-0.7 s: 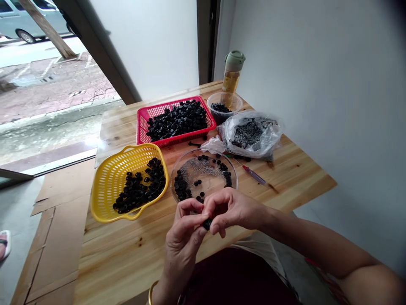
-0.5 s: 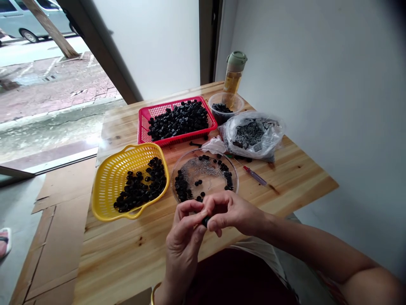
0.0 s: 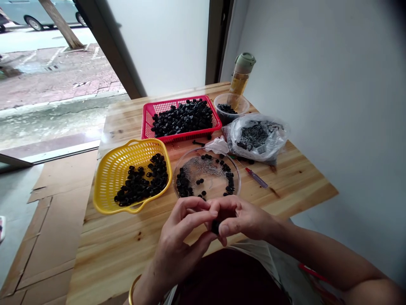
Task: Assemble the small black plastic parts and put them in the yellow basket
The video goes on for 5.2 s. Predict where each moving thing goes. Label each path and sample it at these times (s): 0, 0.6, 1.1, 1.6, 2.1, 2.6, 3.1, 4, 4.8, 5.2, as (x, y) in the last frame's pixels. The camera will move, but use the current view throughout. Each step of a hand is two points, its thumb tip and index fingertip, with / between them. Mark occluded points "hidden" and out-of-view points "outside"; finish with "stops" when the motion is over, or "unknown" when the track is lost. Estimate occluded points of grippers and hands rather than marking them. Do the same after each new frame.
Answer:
black plastic assembled piece: (216, 226) (214, 227) (214, 224) (223, 171) hidden hidden hidden hidden hidden hidden
small black plastic disc: (202, 180) (202, 180) (202, 180) (202, 180) (202, 180) (207, 166) (249, 167) (242, 185) (218, 200) (214, 195)
left hand: (211, 226)/(219, 216) (211, 230)/(221, 221) (211, 227)/(220, 215) (188, 225)/(197, 210) (181, 215)/(190, 207) (194, 202)/(202, 198) (200, 173)/(202, 174) (233, 187)/(234, 191) (211, 199)/(216, 202) (190, 197)/(190, 179)
right hand: (221, 236)/(214, 225) (218, 236)/(217, 227) (219, 233)/(214, 226) (220, 177)/(219, 175) (193, 145)/(191, 144) (209, 167)/(204, 167) (247, 173)/(245, 167) (243, 189)/(238, 182) (220, 200)/(217, 197) (214, 196)/(212, 194)

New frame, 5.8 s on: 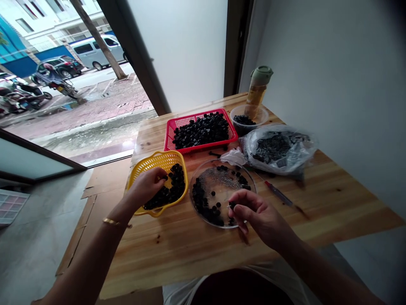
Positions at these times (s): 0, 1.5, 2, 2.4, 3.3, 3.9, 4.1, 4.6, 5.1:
small black plastic disc: (232, 205) (226, 215) (225, 214) (220, 217) (216, 224) (219, 234) (221, 238) (221, 241) (221, 243)
black plastic housing: (166, 177) (214, 217) (214, 216) (214, 217) (213, 224) (218, 234) (220, 239) (221, 241) (222, 243)
left hand: (165, 181)/(169, 179) (213, 221)/(215, 214) (212, 220)/(213, 211) (212, 220)/(212, 211) (213, 227)/(214, 220) (216, 236)/(219, 230) (218, 241)/(220, 235) (216, 243)/(222, 237) (219, 245)/(225, 240)
right hand: (233, 205)/(230, 204) (226, 219)/(225, 210) (225, 218)/(222, 212) (222, 222)/(219, 217) (217, 232)/(212, 228) (220, 244)/(219, 222) (223, 249)/(218, 235) (222, 251)/(221, 239) (222, 253)/(226, 239)

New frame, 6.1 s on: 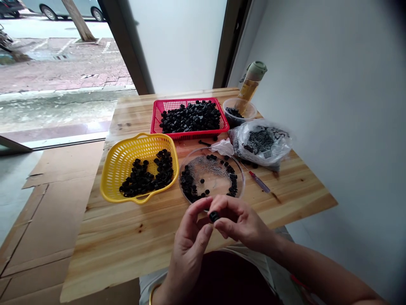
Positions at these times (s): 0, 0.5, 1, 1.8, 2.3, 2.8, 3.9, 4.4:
small black plastic disc: (214, 216) (224, 215) (223, 208) (226, 204) (224, 163) hidden hidden hidden
black plastic housing: (214, 216) (224, 215) (222, 208) (225, 204) (224, 163) hidden hidden hidden
small black plastic disc: hidden hidden hidden hidden hidden hidden (233, 166) (246, 176)
left hand: (208, 222)/(207, 202) (201, 220)/(208, 210) (201, 216)/(206, 211) (200, 219)/(207, 216) (195, 220)/(203, 216) (190, 221)/(198, 217) (209, 175)/(213, 175) (214, 173)/(215, 177)
right hand: (215, 225)/(216, 220) (221, 222)/(218, 217) (222, 215)/(219, 207) (224, 210)/(222, 205) (217, 168)/(216, 162) (201, 158)/(198, 161) (233, 169)/(232, 167) (247, 179)/(243, 176)

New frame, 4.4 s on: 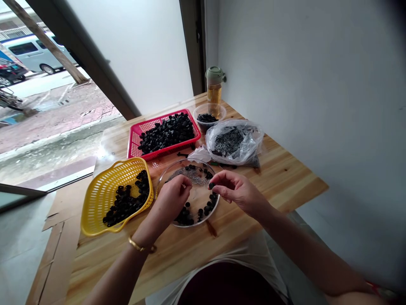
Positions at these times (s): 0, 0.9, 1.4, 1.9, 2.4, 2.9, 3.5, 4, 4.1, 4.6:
small black plastic disc: (211, 186) (186, 205) (182, 209) (176, 209) (172, 213) (178, 207) (184, 201) (180, 205) (176, 209) (185, 210)
black plastic housing: hidden hidden hidden hidden hidden hidden hidden (137, 192) (151, 202) (175, 210)
left hand: (189, 186)/(192, 189) (182, 208)/(181, 206) (176, 212)/(176, 213) (163, 208)/(166, 205) (169, 214)/(171, 212) (172, 221)/(176, 199) (130, 186)/(140, 182) (138, 194)/(138, 190) (149, 205)/(151, 201) (176, 213)/(179, 207)
right hand: (210, 189)/(210, 185) (184, 210)/(188, 202) (178, 215)/(184, 208) (172, 213)/(178, 205) (169, 218)/(174, 209) (173, 212)/(178, 209) (183, 202)/(186, 200) (180, 206)/(182, 205) (176, 210)/(177, 206) (185, 213)/(184, 208)

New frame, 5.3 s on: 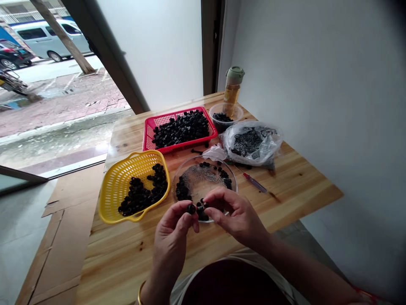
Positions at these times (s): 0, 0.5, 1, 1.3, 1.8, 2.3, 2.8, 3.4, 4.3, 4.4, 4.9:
small black plastic disc: (202, 204) (198, 211) (200, 210) (200, 212) (203, 210) (203, 212) (206, 211) (206, 210) (206, 208) (208, 208) (198, 209)
black plastic housing: (191, 208) (192, 211) (193, 212) (194, 212) (194, 212) (196, 214) (198, 214) (197, 215) (191, 210) stops
left hand: (190, 212)/(192, 205) (191, 214)/(192, 205) (190, 214)/(191, 207) (193, 215)/(194, 208) (193, 215)/(194, 211) (194, 216)/(196, 211) (198, 217)/(198, 212) (199, 218)/(196, 213) (191, 212)/(190, 207) (189, 210)/(189, 207) (186, 212)/(186, 205)
right hand: (205, 210)/(204, 206) (198, 215)/(198, 213) (199, 215)/(199, 212) (201, 216)/(198, 214) (202, 215)/(201, 212) (202, 217)/(201, 212) (207, 217)/(202, 211) (206, 217)/(202, 210) (204, 214)/(203, 207) (204, 214)/(205, 206) (197, 214)/(197, 210)

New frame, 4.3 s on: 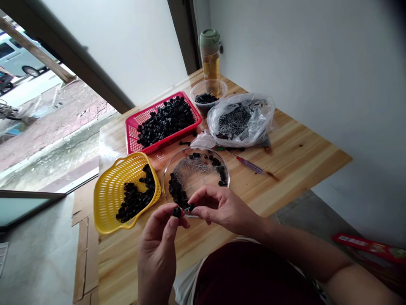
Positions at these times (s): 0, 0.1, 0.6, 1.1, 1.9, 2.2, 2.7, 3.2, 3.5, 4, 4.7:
small black plastic disc: (191, 208) (191, 208) (182, 211) (180, 214) (179, 218) (179, 221) (172, 228) (169, 235) (170, 235) (168, 233) (181, 252)
black plastic housing: (178, 212) (176, 210) (174, 212) (174, 214) (174, 218) (175, 221) (168, 228) (167, 236) (167, 235) (166, 234) (178, 251)
left hand: (177, 214)/(178, 208) (173, 213)/(176, 208) (170, 216)/(173, 207) (172, 216)/(172, 209) (171, 220)/(177, 214) (172, 222)/(181, 216) (164, 230)/(173, 225) (165, 240)/(170, 229) (163, 238)/(169, 226) (162, 238)/(167, 224) (174, 253)/(179, 246)
right hand: (186, 217)/(190, 206) (186, 217)/(190, 206) (181, 216)/(181, 212) (180, 216)/(177, 216) (178, 220)/(175, 219) (177, 226)/(176, 224) (172, 234)/(167, 234) (168, 246)/(161, 242) (169, 246)/(161, 242) (168, 244)/(161, 239) (179, 266)/(178, 238)

